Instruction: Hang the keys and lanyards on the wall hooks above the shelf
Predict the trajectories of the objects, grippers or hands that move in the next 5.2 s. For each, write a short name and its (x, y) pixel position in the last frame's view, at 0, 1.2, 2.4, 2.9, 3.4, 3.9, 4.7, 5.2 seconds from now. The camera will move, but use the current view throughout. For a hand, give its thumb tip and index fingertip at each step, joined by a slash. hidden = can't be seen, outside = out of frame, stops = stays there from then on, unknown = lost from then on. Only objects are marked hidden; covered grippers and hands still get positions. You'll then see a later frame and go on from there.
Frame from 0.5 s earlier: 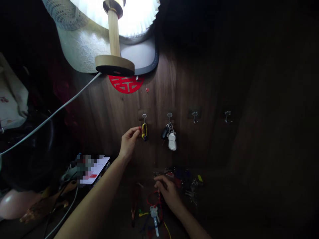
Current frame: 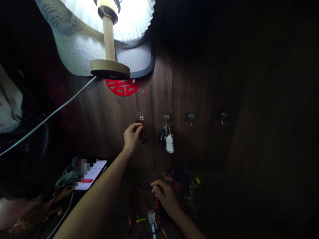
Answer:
large silver key with red loop: (152, 222) (152, 222) (146, 201) (149, 189) (150, 184) (148, 186) (144, 187) (143, 188)
left hand: (142, 127)/(143, 125) (143, 189)/(147, 187) (141, 186)/(141, 180) (140, 186)/(138, 170) (135, 186)/(136, 173) (142, 190)/(136, 172) (139, 187)/(135, 172) (139, 187)/(135, 174)
right hand: (155, 186)/(151, 187) (157, 184)/(153, 185) (150, 190)/(144, 189) (148, 198)/(146, 183) (152, 182)/(152, 189) (151, 182)/(151, 192) (146, 193)/(146, 187) (146, 195)/(145, 193)

